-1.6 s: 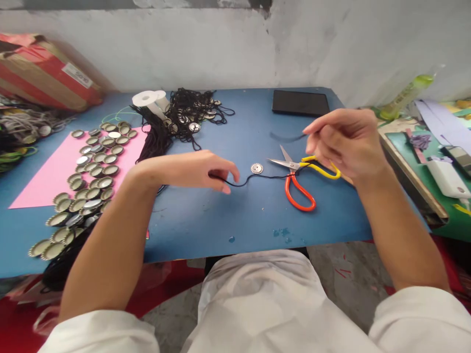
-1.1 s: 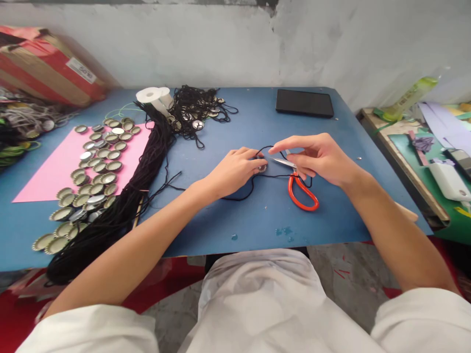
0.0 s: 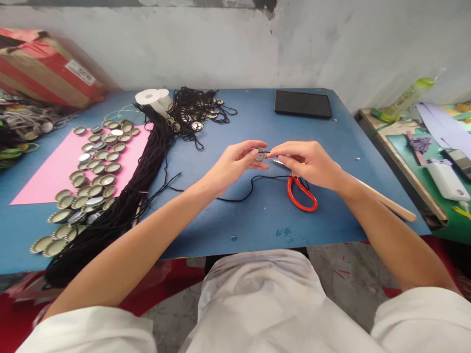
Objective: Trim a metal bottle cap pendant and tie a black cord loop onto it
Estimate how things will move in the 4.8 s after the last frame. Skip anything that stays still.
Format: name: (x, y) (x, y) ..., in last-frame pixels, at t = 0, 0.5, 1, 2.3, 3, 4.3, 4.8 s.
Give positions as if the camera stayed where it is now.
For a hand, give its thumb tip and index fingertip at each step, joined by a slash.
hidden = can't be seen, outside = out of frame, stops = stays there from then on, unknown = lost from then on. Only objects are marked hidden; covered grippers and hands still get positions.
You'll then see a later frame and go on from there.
black cord: (254, 179) (254, 179) (250, 190) (265, 185) (267, 186) (263, 187) (263, 187)
flattened metal bottle cap: (261, 155) (259, 155) (266, 161) (227, 116) (222, 116) (251, 142) (253, 144)
scissors with orange and yellow handles: (297, 176) (297, 176) (297, 176) (298, 173) (291, 154) (289, 167) (287, 167)
left hand: (264, 152)/(270, 148) (258, 154)/(266, 150) (262, 162)/(265, 160) (232, 112)/(219, 113) (222, 109)/(212, 112) (249, 142)/(246, 140) (252, 144)/(249, 141)
right hand: (278, 158)/(266, 160) (275, 159)/(270, 153) (264, 163)/(272, 166) (306, 169)/(283, 155) (303, 155)/(277, 145) (272, 162)/(277, 170) (270, 161)/(274, 168)

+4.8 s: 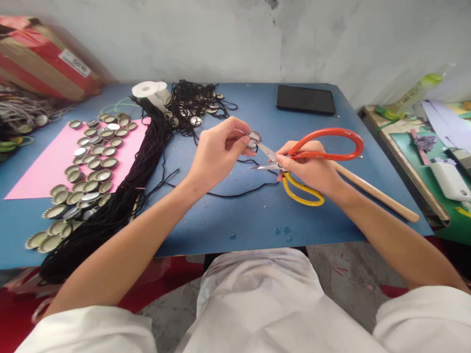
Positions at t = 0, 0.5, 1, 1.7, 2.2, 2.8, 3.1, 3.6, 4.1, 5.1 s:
left hand: (253, 140)/(250, 137) (250, 142)/(252, 139) (248, 141)/(249, 140) (248, 141)/(248, 141) (249, 142)/(249, 142) (248, 145)/(254, 144) (243, 143)/(249, 140) (248, 144)/(250, 141) (251, 150)/(256, 144) (249, 147)/(253, 142)

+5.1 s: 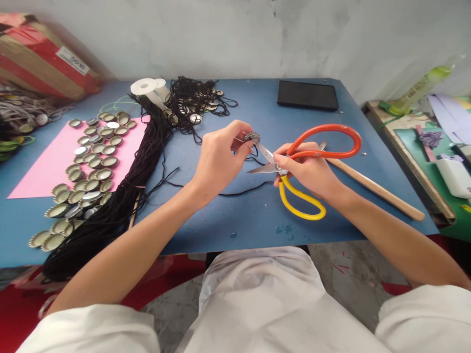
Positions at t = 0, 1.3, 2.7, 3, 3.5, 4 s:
flattened metal bottle cap: (252, 138) (252, 139) (244, 133) (248, 136) (266, 151) (275, 154)
scissors with orange and yellow handles: (286, 167) (284, 168) (303, 152) (302, 155) stops
left hand: (249, 144)/(253, 140) (246, 142)/(251, 139) (238, 138)/(245, 132) (242, 141)/(250, 135) (259, 150)/(267, 153) (263, 156)/(276, 159)
right hand: (268, 159)/(276, 168) (269, 162)/(271, 169) (293, 148)/(294, 153) (304, 153)/(298, 148) (273, 148)/(274, 168) (271, 149)/(276, 162)

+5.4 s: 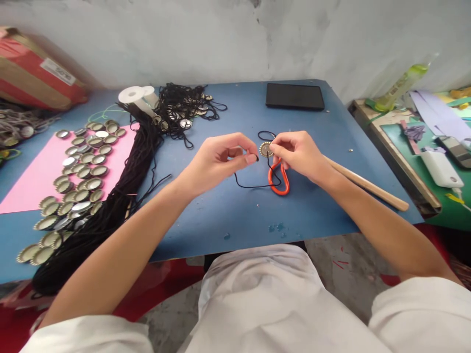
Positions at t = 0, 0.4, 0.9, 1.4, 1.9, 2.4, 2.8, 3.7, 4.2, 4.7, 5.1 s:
black cord: (263, 186) (258, 187) (258, 188) (258, 189) (258, 190) (258, 190) (264, 187) (260, 177) (253, 179) stops
flattened metal bottle cap: (266, 149) (262, 158) (257, 156) (259, 157) (258, 157) (258, 156) (256, 155) (252, 149) stops
scissors with orange and yellow handles: (291, 157) (291, 157) (291, 157) (291, 157) (291, 157) (291, 157) (292, 156) (290, 137) (304, 122) (316, 120) (294, 139)
left hand: (260, 160)/(254, 162) (257, 161)/(260, 163) (253, 159)/(252, 162) (259, 162)/(256, 166) (255, 159)/(254, 164) (255, 159)/(255, 164) (248, 156)/(250, 161) (243, 150)/(245, 155) (242, 148)/(243, 153) stops
right hand: (269, 148)/(272, 156) (256, 160)/(261, 166) (252, 158)/(260, 164) (251, 161)/(264, 167) (257, 159)/(262, 167) (258, 160)/(263, 167) (284, 144)/(281, 131) (285, 133)/(285, 109) (290, 113)/(290, 109) (314, 95)/(279, 118) (292, 111)/(269, 149)

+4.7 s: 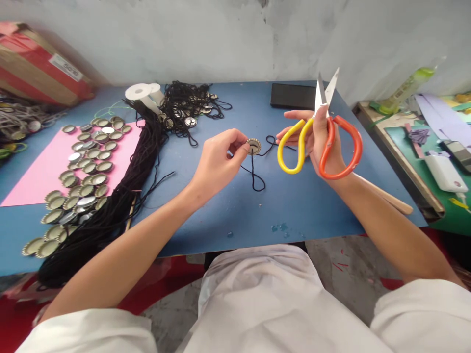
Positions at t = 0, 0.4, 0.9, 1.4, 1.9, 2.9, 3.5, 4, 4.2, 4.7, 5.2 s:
black cord: (255, 176) (255, 176) (254, 176) (253, 176) (253, 174) (252, 173) (249, 171) stops
flattened metal bottle cap: (253, 146) (253, 146) (253, 145) (252, 144) (249, 140) (250, 141) (246, 141) (247, 141) (248, 141) (252, 142) (246, 139)
scissors with orange and yellow handles: (322, 121) (299, 139) (300, 132) (296, 139) (302, 138) (287, 160) stops
left hand: (246, 147)/(247, 152) (245, 147)/(246, 151) (246, 145)/(245, 151) (246, 146)/(246, 150) (242, 143)/(243, 147) (243, 143)/(243, 149) (238, 142)/(239, 148) (240, 141)/(241, 147) (240, 142)/(241, 148) (243, 145)/(243, 151) (238, 141)/(238, 147)
right hand: (321, 96)/(284, 118) (298, 111)/(273, 149) (288, 122)/(288, 137) (275, 141)/(288, 146) (287, 124)/(295, 144) (268, 154)/(279, 167) (268, 156)/(279, 171) stops

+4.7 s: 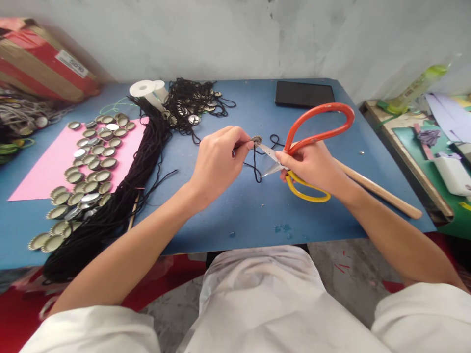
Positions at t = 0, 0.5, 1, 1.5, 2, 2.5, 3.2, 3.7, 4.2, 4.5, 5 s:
flattened metal bottle cap: (256, 141) (250, 138) (253, 136) (254, 136) (256, 137) (254, 140) (240, 131) (250, 135) (252, 136) stops
left hand: (248, 144)/(247, 150) (242, 140)/(242, 146) (248, 136)/(245, 143) (249, 137)/(246, 144) (246, 142)/(249, 146) (245, 143)/(246, 150) (233, 134)/(233, 141) (242, 136)/(243, 142) stops
right hand: (271, 155)/(284, 173) (271, 156)/(282, 173) (269, 153)/(281, 171) (271, 152)/(282, 172) (272, 153)/(281, 173) (263, 160)/(275, 177) (260, 157)/(277, 174) (264, 154)/(277, 171) stops

